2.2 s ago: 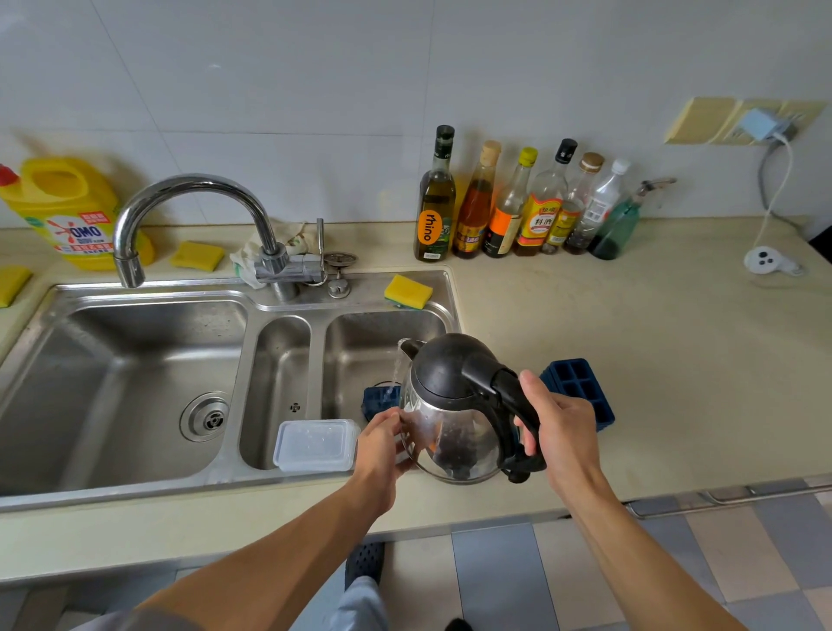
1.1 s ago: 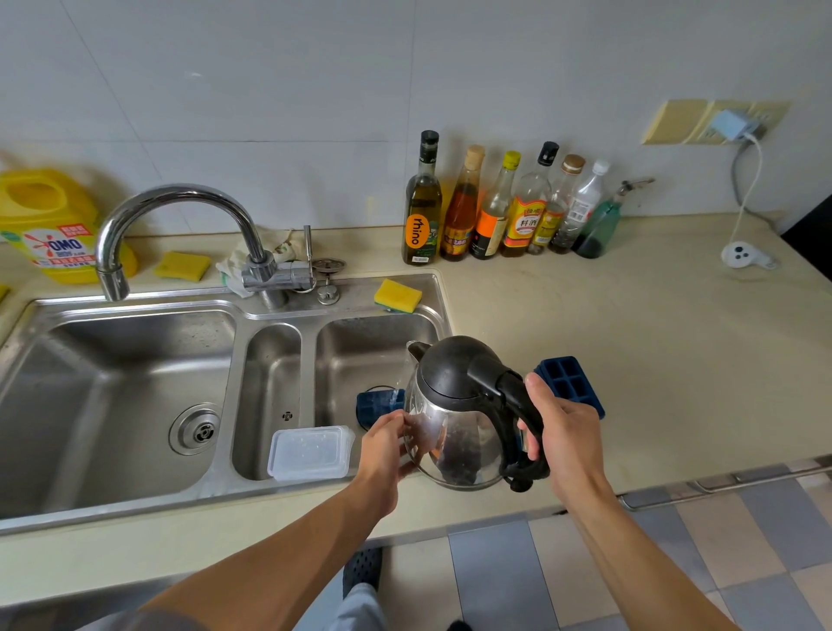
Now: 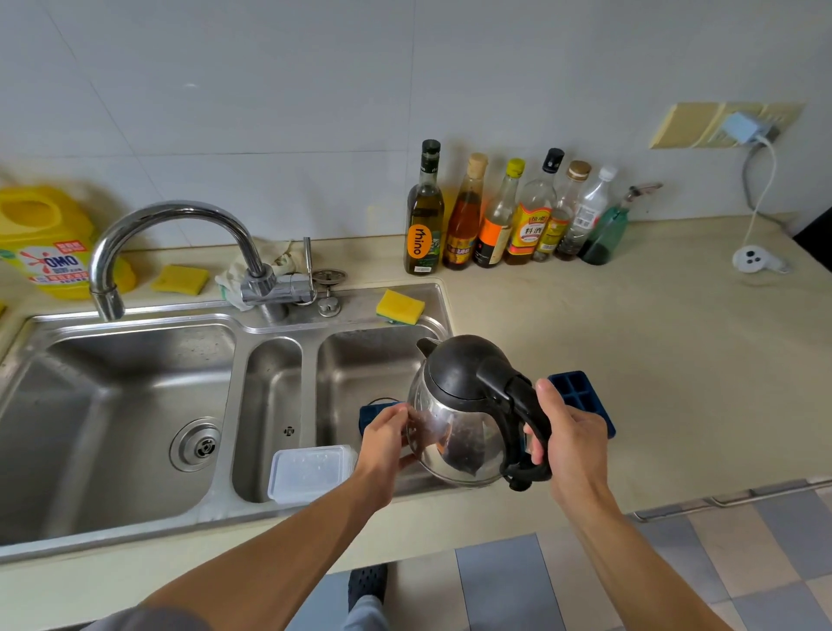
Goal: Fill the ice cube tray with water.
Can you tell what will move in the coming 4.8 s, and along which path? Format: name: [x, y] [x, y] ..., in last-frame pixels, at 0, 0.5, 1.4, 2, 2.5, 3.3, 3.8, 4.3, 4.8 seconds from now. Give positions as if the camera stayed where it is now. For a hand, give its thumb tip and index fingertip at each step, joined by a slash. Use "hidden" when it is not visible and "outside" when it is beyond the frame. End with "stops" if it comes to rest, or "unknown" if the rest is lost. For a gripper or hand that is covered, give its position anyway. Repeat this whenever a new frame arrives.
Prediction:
steel kettle with black handle: [471, 411] [489, 354] [510, 311] stops
clear plastic tray lid: [311, 472] [311, 472] [311, 472] [315, 473] [325, 440] [384, 415] stops
left hand: [405, 415]/[420, 416] [442, 326]/[447, 329] [413, 336]/[415, 347] [284, 471]/[275, 465] [285, 447]/[288, 438] [358, 412]/[357, 408] [358, 415]/[356, 413] [360, 416]/[358, 416] [370, 399]/[362, 408]
right hand: [542, 385]/[523, 430] [554, 332]/[531, 371] [515, 307]/[517, 314] [360, 479]/[367, 485] [355, 447]/[365, 450] [411, 421]/[412, 416] [410, 414]/[415, 416] [410, 415]/[411, 423] [411, 414]/[410, 422]

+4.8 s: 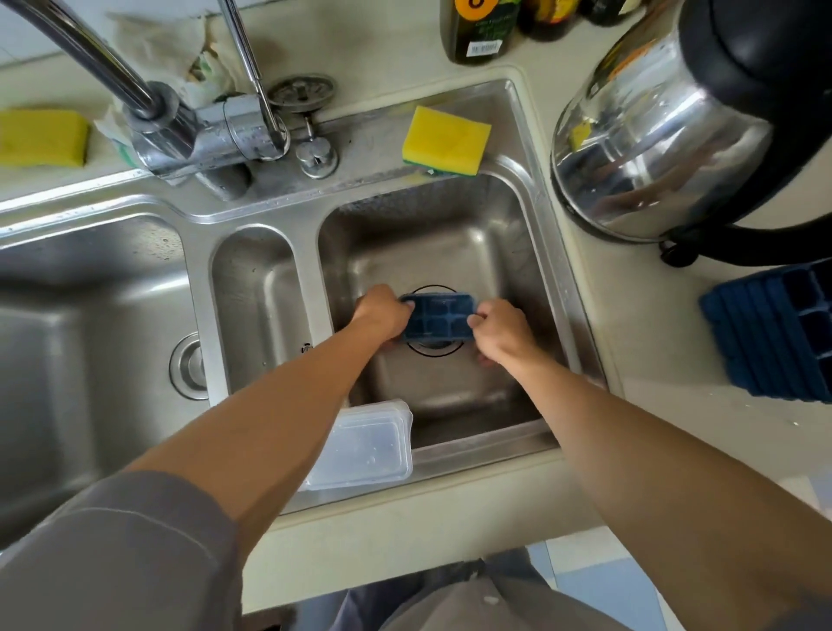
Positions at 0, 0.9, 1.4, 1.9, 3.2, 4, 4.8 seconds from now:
blue ice cube tray: [438, 317] [500, 296] [483, 271] [522, 204] [479, 125] [595, 99] outside
clear plastic tray lid: [438, 315] [502, 296] [485, 270] [527, 201] [482, 120] [606, 92] outside
left hand: [410, 299]/[400, 309] [457, 201]/[438, 231] [457, 149]/[438, 170] [469, 96]/[463, 184] outside/[436, 103] [609, 112]/[587, 93] outside
right hand: [472, 314]/[471, 323] [548, 212]/[566, 262] [522, 204]/[532, 111] [622, 83]/[581, 202] [511, 168]/[496, 171] [633, 94]/[617, 111] outside

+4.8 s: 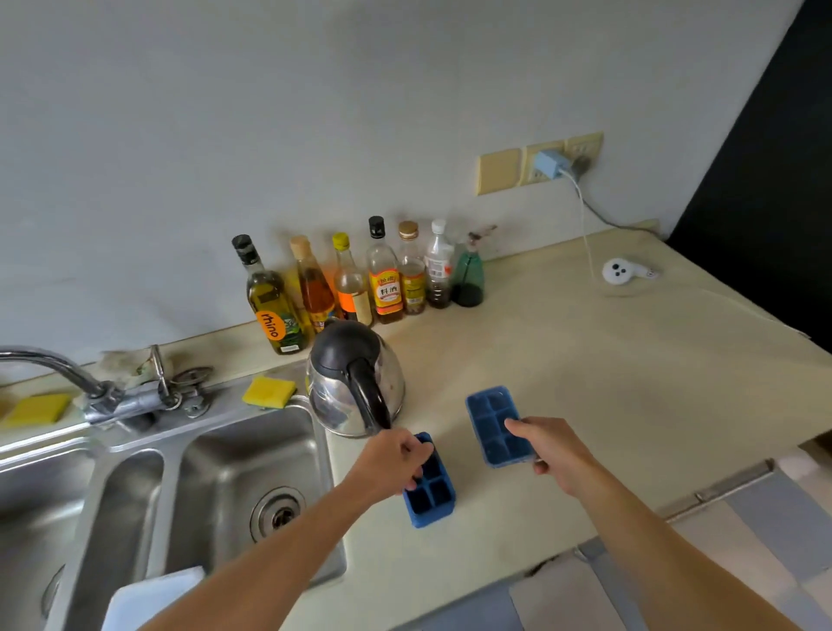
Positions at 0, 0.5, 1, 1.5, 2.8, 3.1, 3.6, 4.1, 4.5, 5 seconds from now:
steel kettle with black handle: [354, 377] [354, 377] [354, 377] [354, 377] [354, 377] [354, 377] [354, 377] [354, 377] [348, 382] [332, 413]
blue ice cube tray: [499, 425] [488, 455] [495, 453] [502, 450] stops
blue ice cube tray: [429, 481] [429, 481] [423, 475] [427, 447] [258, 497] [264, 508] [241, 522] stops
clear plastic tray lid: [499, 424] [489, 453] [496, 452] stops
left hand: [425, 444]/[420, 460] [403, 469]/[391, 474] [397, 474]/[392, 474] [401, 452]/[404, 447] [230, 501]/[237, 507] [240, 514]/[246, 519] [228, 494]/[235, 498] [255, 446]/[264, 451] [254, 460]/[267, 464] [255, 465]/[265, 469]
right hand: [508, 426]/[506, 437] [501, 454]/[506, 471] [508, 460]/[513, 463] [465, 452]/[456, 456] [283, 489]/[292, 492] [290, 507]/[275, 503] [269, 471]/[275, 466] [362, 353]/[375, 360] [365, 362]/[358, 405] [346, 399]/[341, 443]

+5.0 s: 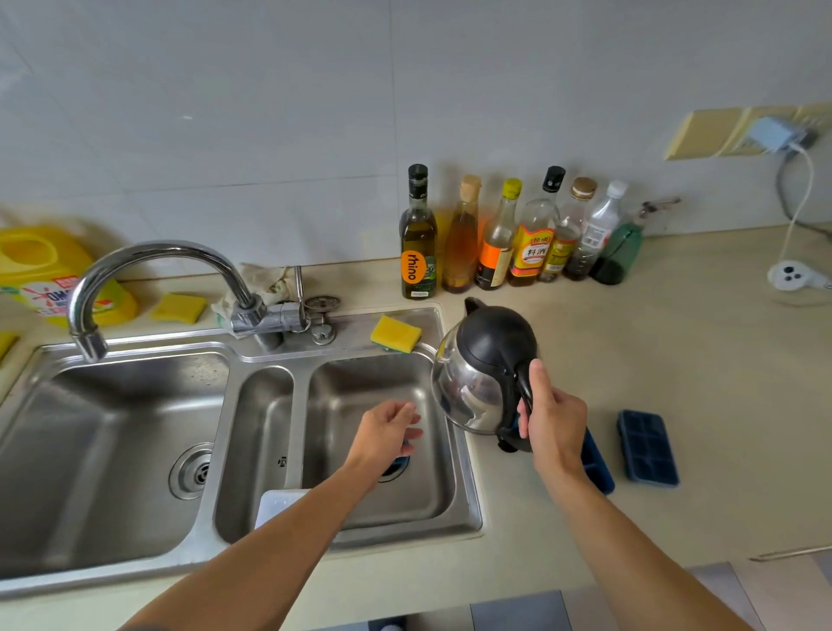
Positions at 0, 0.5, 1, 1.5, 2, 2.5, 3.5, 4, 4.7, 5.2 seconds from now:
steel kettle with black handle: [486, 371] [458, 444] [437, 467] [432, 467] [428, 465] [432, 465] [439, 465] [444, 459] [454, 460] [452, 456]
left hand: [410, 407]/[418, 413] [391, 445]/[413, 450] [375, 479]/[399, 491] [370, 483]/[395, 493] [368, 484]/[392, 488] [373, 484]/[392, 487] [383, 483]/[398, 485] [385, 474]/[402, 477] stops
right hand: [532, 363]/[517, 407] [512, 432]/[513, 487] [478, 444]/[482, 497] [463, 436]/[474, 493] [457, 433]/[468, 490] [460, 435]/[475, 489] [470, 435]/[476, 489] [477, 428]/[491, 489] [488, 429]/[497, 485] [486, 424]/[497, 479]

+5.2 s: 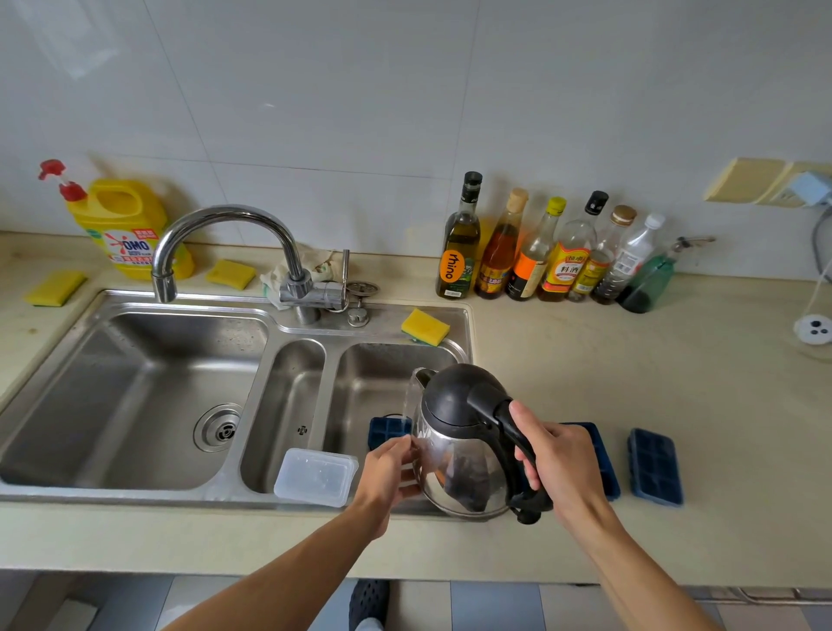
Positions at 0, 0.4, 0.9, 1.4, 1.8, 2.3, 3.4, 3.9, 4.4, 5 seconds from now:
steel kettle with black handle: [469, 440] [470, 440] [467, 441] [447, 444] [453, 434] [500, 381] [540, 337] stops
clear plastic tray lid: [316, 477] [316, 477] [316, 477] [316, 477] [316, 477] [316, 477] [316, 477] [313, 476] [317, 470] [398, 423]
left hand: [408, 443]/[423, 449] [409, 441]/[424, 447] [408, 443]/[422, 451] [389, 455]/[405, 458] [393, 437]/[412, 444] [455, 352]/[469, 344] [365, 378]/[365, 382] [286, 459]/[280, 457] [279, 456]/[282, 451] [369, 414]/[376, 405]
right hand: [512, 405]/[515, 457] [511, 402]/[518, 457] [508, 403]/[515, 459] [483, 404]/[492, 461] [495, 397]/[500, 454] [556, 359]/[536, 399] [436, 386]/[445, 401] [347, 478]/[359, 491] [346, 468]/[355, 480] [426, 428]/[429, 422]

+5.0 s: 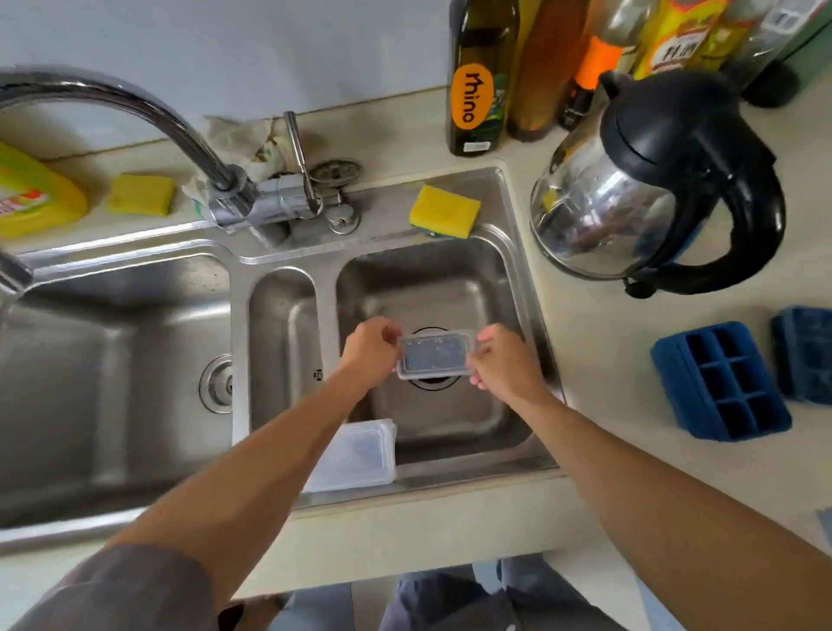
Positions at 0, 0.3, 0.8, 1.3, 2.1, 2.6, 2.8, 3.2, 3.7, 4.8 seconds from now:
blue ice cube tray: [434, 354] [434, 354] [434, 354] [430, 353] [443, 339] [512, 307] [524, 289] [487, 241] [401, 225] [550, 89]
clear plastic tray lid: [434, 354] [431, 351] [430, 353] [432, 353] [442, 338] [503, 299] [514, 281] [482, 237] [405, 223] [526, 100]
left hand: [394, 350]/[400, 336] [396, 355]/[399, 348] [394, 358]/[399, 350] [398, 353]/[401, 355] [404, 286]/[401, 315] [448, 224]/[451, 270] [459, 192]/[464, 242] [463, 113]/[442, 198] [336, 151]/[364, 199] outside
right hand: [473, 353]/[475, 342] [465, 352]/[466, 342] [458, 353]/[461, 348] [459, 353]/[459, 359] [470, 348]/[469, 353] [533, 225]/[566, 300] [538, 196]/[560, 267] [498, 152]/[528, 238] [417, 160]/[442, 252] outside/[520, 101]

